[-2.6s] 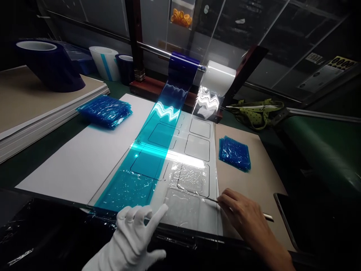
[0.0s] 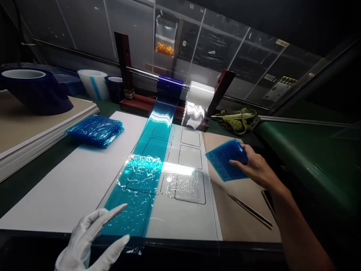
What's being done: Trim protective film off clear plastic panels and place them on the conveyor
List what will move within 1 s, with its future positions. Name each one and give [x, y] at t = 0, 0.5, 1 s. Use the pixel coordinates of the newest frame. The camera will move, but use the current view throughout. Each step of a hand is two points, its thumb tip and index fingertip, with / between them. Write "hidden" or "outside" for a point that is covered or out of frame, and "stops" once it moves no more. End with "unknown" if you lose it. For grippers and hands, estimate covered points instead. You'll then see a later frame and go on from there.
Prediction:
stack of blue film-covered panels: [227, 160] [187, 214] [199, 233]
right hand: [231, 160]/[234, 150] [206, 221]/[187, 209] [195, 241]/[213, 208]

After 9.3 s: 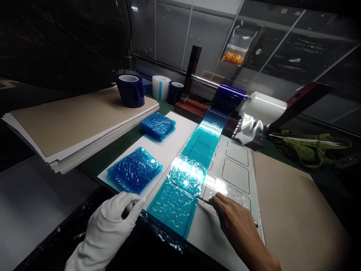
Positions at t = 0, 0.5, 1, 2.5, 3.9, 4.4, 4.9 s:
craft knife with cream handle: [220, 207] [230, 224] [220, 210] [279, 248] outside outside hidden
clear plastic panel: [174, 207] [174, 208] [169, 217] hidden hidden hidden hidden
left hand: [146, 201]/[139, 206] [158, 211]/[139, 231] [149, 205]/[130, 227] [202, 208]/[202, 175] unknown
right hand: [220, 204]/[211, 207] [236, 231]/[229, 225] [226, 220]/[219, 214] [284, 252]/[279, 251] unknown

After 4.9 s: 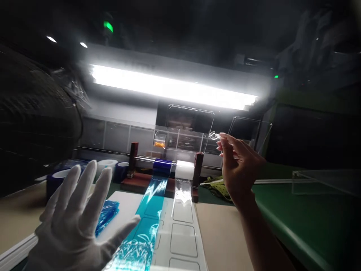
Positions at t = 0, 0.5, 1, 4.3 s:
joined pair of clear plastic panels: [215, 135] [194, 135] [188, 147] hidden
right hand: [222, 141]/[218, 135] [199, 143]/[196, 136] [175, 161]/[170, 153] outside/[206, 258]

